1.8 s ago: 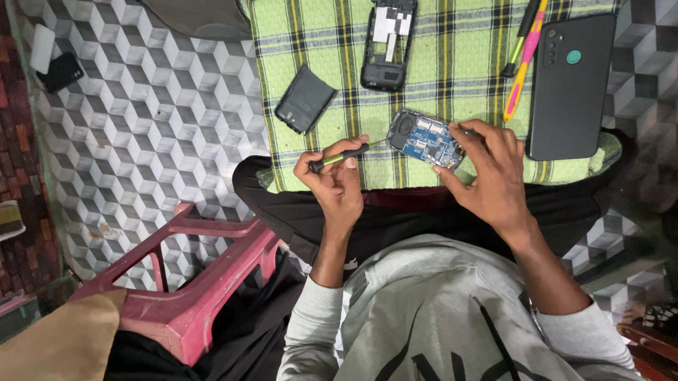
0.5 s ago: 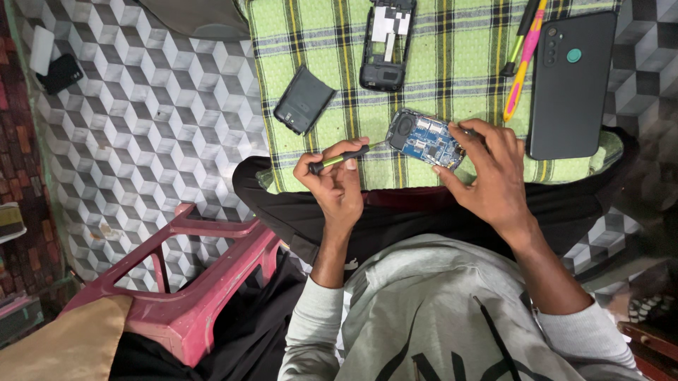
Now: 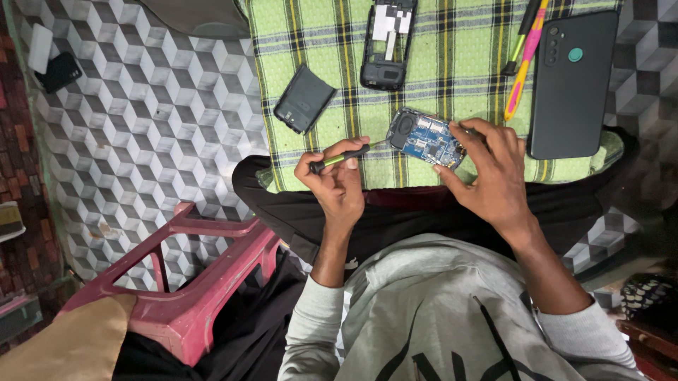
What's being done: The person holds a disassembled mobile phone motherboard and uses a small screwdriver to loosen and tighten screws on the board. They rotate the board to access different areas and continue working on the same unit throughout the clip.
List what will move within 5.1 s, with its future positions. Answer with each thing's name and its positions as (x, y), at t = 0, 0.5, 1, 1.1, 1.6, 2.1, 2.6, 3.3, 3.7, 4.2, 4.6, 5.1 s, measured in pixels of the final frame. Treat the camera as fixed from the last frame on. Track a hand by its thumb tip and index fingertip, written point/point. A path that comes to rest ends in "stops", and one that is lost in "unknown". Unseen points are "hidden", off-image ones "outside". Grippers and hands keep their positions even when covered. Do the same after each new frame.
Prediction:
left hand: (353, 159)/(326, 154) (361, 154)/(328, 139) (355, 155)/(319, 141) (355, 154)/(317, 142) (353, 154)/(320, 139) (353, 154)/(319, 138) (352, 155)/(319, 140) (354, 155)/(321, 139) (355, 155)/(322, 140) stops

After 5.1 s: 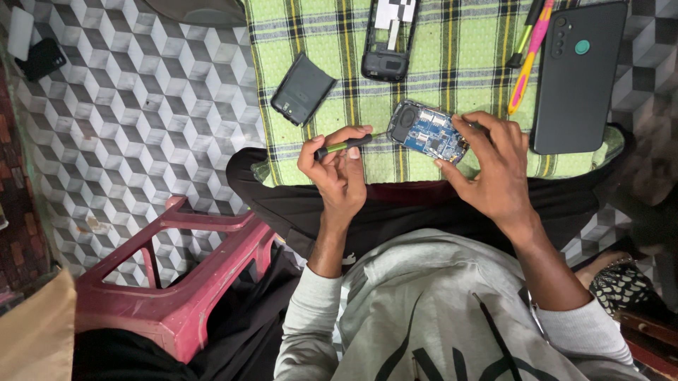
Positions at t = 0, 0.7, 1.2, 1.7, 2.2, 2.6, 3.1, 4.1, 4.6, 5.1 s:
green and black precision screwdriver: (346, 144) (351, 143) (353, 143) (353, 142) (330, 137) (333, 148) (334, 155) (338, 196) (357, 227) (356, 230)
left hand: (356, 149)/(324, 135) (360, 148)/(327, 131) (362, 148)/(331, 131) (362, 148)/(333, 137) (338, 145)/(288, 123) (338, 155)/(287, 129) (342, 163)/(286, 136) (347, 200)/(281, 191) (369, 225)/(305, 242) (368, 228)/(308, 250)
right hand: (439, 166)/(456, 121) (440, 166)/(455, 122) (439, 166)/(455, 121) (439, 166)/(454, 122) (440, 169)/(456, 122) (397, 177)/(400, 147) (399, 164)/(396, 150) (424, 176)/(412, 176) (435, 185)/(419, 190) (435, 178)/(418, 188)

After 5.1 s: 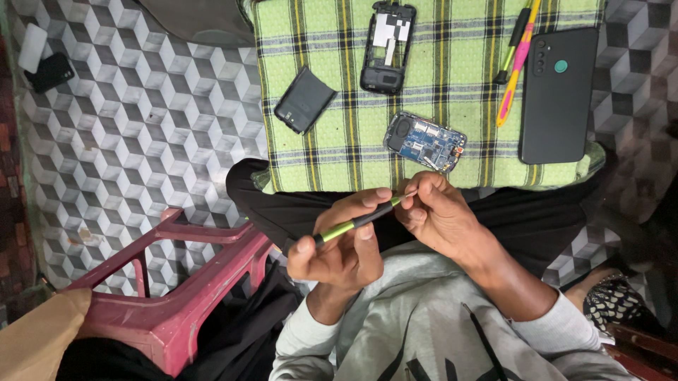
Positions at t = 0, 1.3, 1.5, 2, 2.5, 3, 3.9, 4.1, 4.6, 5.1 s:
green and black precision screwdriver: (358, 221) (372, 242) (372, 246) (373, 237) (357, 211) (334, 178) (358, 148) (364, 147) (372, 145) (376, 144)
left hand: (369, 222)/(313, 235) (380, 238)/(343, 267) (383, 232)/(376, 219) (384, 225)/(371, 213) (365, 211)/(325, 226) (337, 186)/(287, 175) (366, 154)/(339, 152) (370, 151)/(347, 150) (374, 150)/(356, 147) (380, 149)/(366, 142)
right hand: (432, 183)/(416, 192) (424, 176)/(408, 187) (428, 177)/(412, 185) (428, 176)/(410, 178) (423, 183)/(407, 171) (399, 198)/(394, 169) (421, 170)/(451, 118) stops

